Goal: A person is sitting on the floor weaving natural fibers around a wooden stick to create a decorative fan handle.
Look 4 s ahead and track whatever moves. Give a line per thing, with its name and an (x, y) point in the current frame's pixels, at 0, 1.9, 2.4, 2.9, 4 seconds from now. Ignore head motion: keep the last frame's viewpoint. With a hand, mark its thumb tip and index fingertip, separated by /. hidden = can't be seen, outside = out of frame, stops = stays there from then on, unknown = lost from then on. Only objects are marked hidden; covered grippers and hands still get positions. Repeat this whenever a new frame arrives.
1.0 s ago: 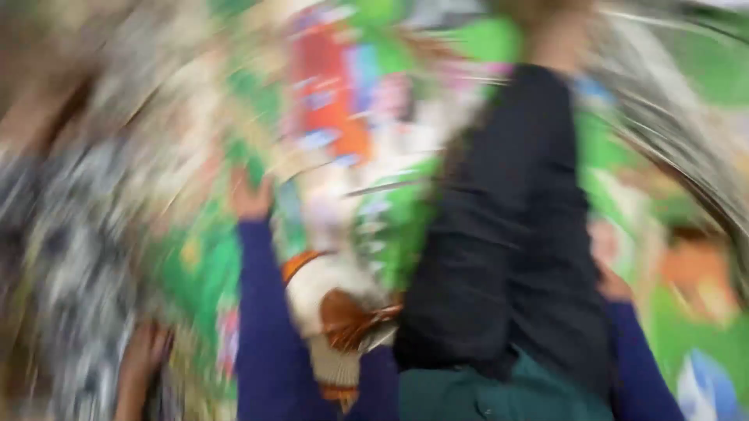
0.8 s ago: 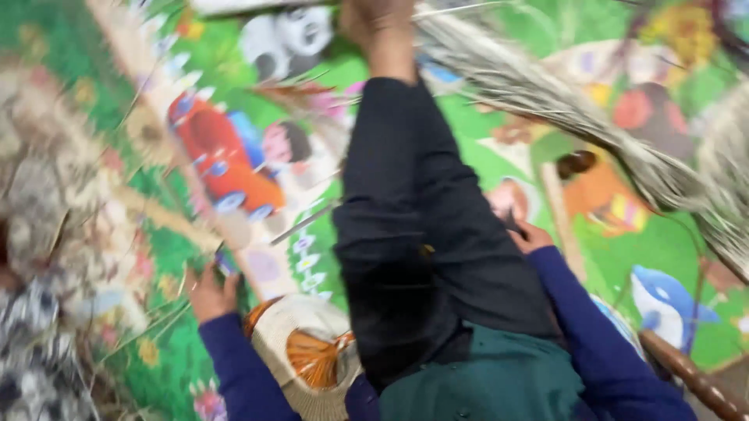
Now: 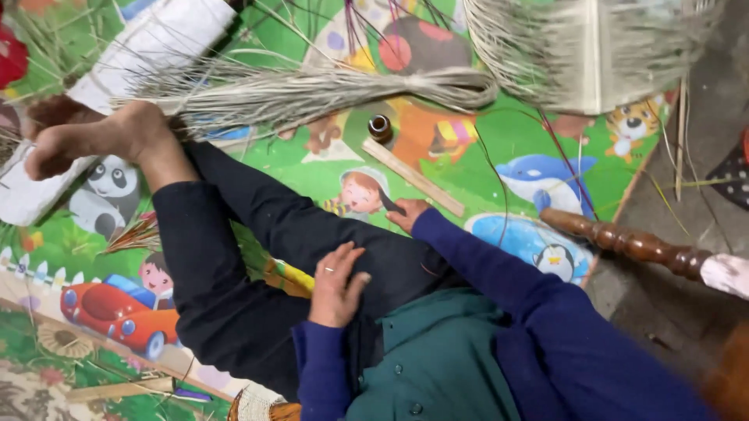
dark-bladed knife: (393, 206) hidden hidden (560, 132) (507, 222)
long bamboo stick: (681, 140) (681, 140) (681, 140) hidden (507, 171)
left hand: (368, 279)/(362, 253) (276, 313)/(270, 303) (251, 296)/(244, 288) (253, 281)/(251, 271) (334, 274)/(338, 263)
right hand: (386, 220)/(396, 219) (660, 197)/(669, 197) (688, 195)/(691, 198) (575, 137)/(573, 136) (488, 208)/(484, 218)

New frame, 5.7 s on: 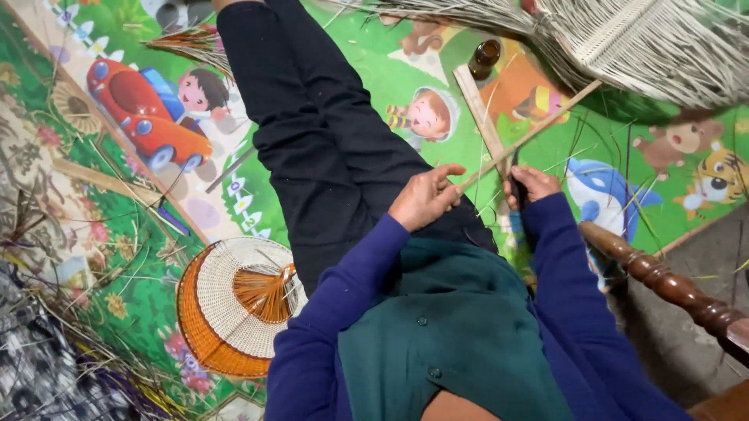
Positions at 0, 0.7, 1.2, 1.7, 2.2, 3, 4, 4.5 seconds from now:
dark-bladed knife: (517, 187) (521, 168) (524, 169) (529, 159) (542, 160) (526, 163) stops
long bamboo stick: (527, 137) (528, 145) (532, 155) (535, 148) (533, 154) (517, 156) (550, 139) (537, 152)
left hand: (458, 194)/(464, 177) (463, 196)/(463, 191) (467, 190)/(467, 189) (480, 190)/(480, 185) (480, 178)/(483, 173) (471, 195)/(480, 180) (517, 99)/(513, 95) (497, 194)/(492, 177)
right hand: (520, 168)/(517, 172) (534, 136)/(520, 163) (538, 142)/(523, 170) (538, 134)/(529, 160) (550, 132)/(535, 158) (523, 145)/(525, 155) (518, 152)/(517, 155) (524, 147)/(521, 155)

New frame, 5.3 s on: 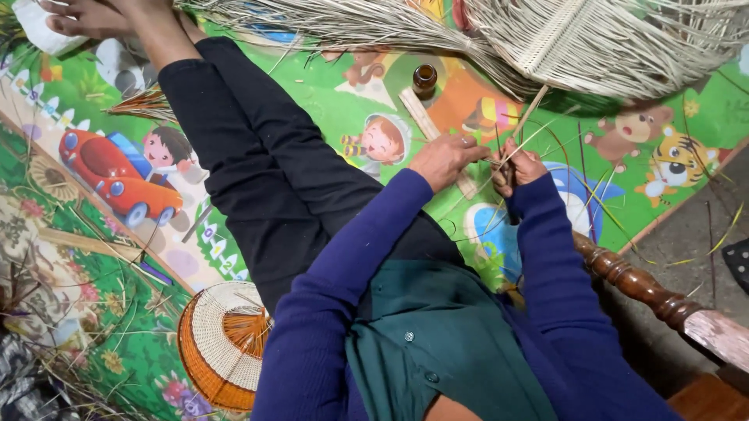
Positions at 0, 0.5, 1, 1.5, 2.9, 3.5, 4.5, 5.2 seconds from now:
dark-bladed knife: (508, 175) (503, 167) (487, 181) (477, 185) (482, 197) (494, 208) hidden (266, 291)
long bamboo stick: (515, 134) (515, 135) (497, 131) (481, 123) (495, 126) (502, 127) (425, 170) (303, 240)
short bamboo strip: hidden hidden hidden hidden hidden hidden (241, 270) (222, 288)
left hand: (478, 156)/(485, 153) (471, 180)/(477, 165) (462, 169)/(463, 160) (443, 156)/(441, 157) (466, 179)/(463, 171) (470, 173)/(460, 165) (199, 265)/(189, 254) (200, 284)/(194, 273)
right hand: (510, 137)/(496, 163) (507, 136)/(499, 163) (491, 168)/(490, 172) (476, 168)/(468, 162) (474, 177)/(468, 155) (488, 166)/(479, 147) (473, 139)/(462, 118) (269, 299)/(263, 301)

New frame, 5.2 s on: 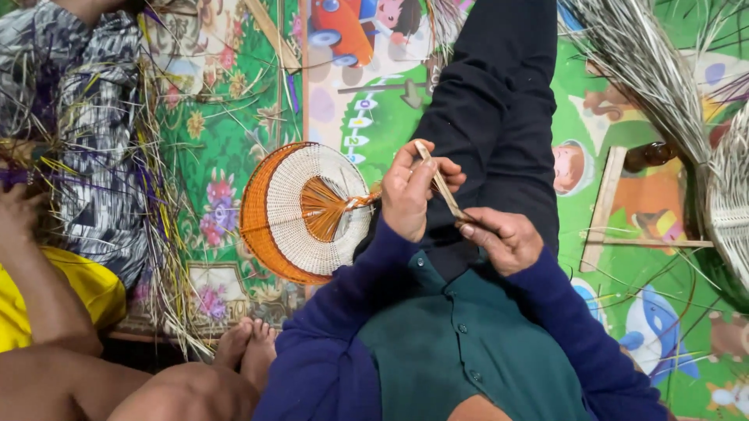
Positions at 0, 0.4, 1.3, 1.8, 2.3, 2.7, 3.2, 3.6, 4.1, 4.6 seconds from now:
dark-bladed knife: (470, 219) (488, 212) (508, 194) (514, 200) (519, 206) (524, 217) (536, 204) (532, 208) (512, 198) (499, 202)
short bamboo strip: (439, 181) (445, 179) (479, 220) (481, 226) (486, 231) (491, 237) (493, 240) (493, 238) (488, 230) (487, 223)
left hand: (429, 161)/(427, 147) (438, 174)/(448, 164) (476, 233)/(479, 223) (478, 235)/(484, 225) (479, 243)/(486, 240) (482, 241)/(484, 246) (474, 246)/(482, 270) (477, 246)/(482, 271) (473, 241)/(482, 261) (471, 240)/(480, 261)
right hand: (466, 227)/(456, 223) (469, 217)/(461, 213) (479, 223)/(491, 205) (481, 216)/(489, 214) (484, 219)/(492, 225) (489, 224)/(502, 232) (493, 222)/(512, 222) (498, 212)/(508, 220) (484, 216)/(493, 218) (480, 227)/(488, 227)

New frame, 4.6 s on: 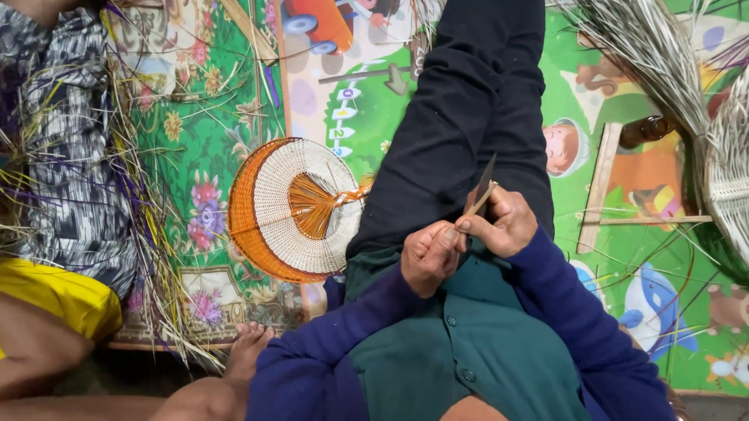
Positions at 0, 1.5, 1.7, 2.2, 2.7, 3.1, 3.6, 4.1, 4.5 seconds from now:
dark-bladed knife: (482, 191) (454, 249) (448, 255) (492, 186) (493, 185) (492, 189) (477, 198) (474, 197) (498, 191)
short bamboo strip: (470, 213) (445, 282) (434, 281) (477, 217) (478, 212) (478, 216) (479, 223) (476, 210) (455, 177)
left hand: (455, 231)/(465, 252) (445, 223)/(447, 235) (436, 225)/(438, 239) (446, 235)/(459, 249) (460, 239)/(461, 262) (465, 237)/(463, 262) (470, 246)/(468, 270) (463, 232)/(464, 258) (441, 213)/(442, 226)
right hand: (463, 218)/(472, 217) (445, 321)/(441, 266) (433, 319)/(440, 272) (482, 203)/(477, 206) (464, 214)/(478, 205) (468, 206)/(476, 209) (464, 216)/(478, 222) (460, 214)/(470, 220) (472, 220)/(483, 219)

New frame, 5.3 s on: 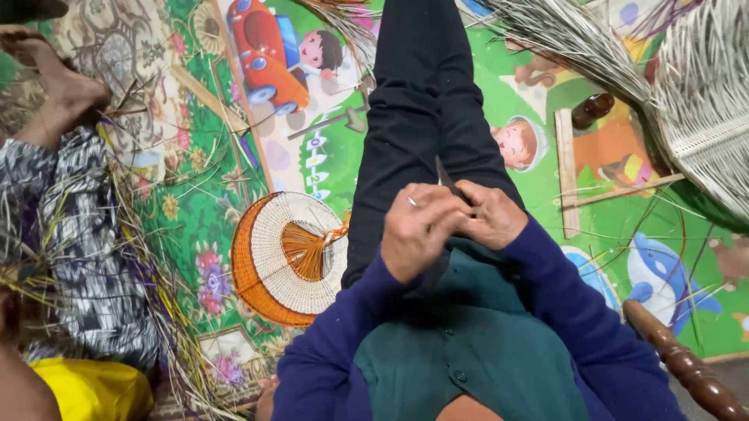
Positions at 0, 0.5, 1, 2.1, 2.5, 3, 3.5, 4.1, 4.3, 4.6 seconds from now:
dark-bladed knife: (451, 187) (556, 199) (484, 232) (550, 216) (484, 253) (485, 258) (502, 230) (479, 254) (479, 254) (508, 241)
short bamboo strip: (430, 187) (436, 187) (446, 216) (443, 199) (454, 200) (457, 205) (456, 209) (449, 201) (451, 204) (450, 212)
left hand: (466, 211)/(467, 204) (431, 184)/(441, 176) (447, 216)/(450, 206) (425, 234)/(432, 228) (434, 232)/(441, 234) (438, 238)/(445, 239) (438, 239)/(444, 238) (435, 236)/(437, 230) (436, 235)/(439, 233) (435, 242)/(438, 238)
right hand: (445, 223)/(454, 204) (560, 186)/(541, 164) (479, 204)/(454, 179) (549, 158)/(527, 144) (471, 222)/(447, 203) (468, 229)/(444, 216) (488, 194)/(468, 178) (464, 224)/(444, 205) (462, 224)/(440, 209) (496, 185)/(479, 170)

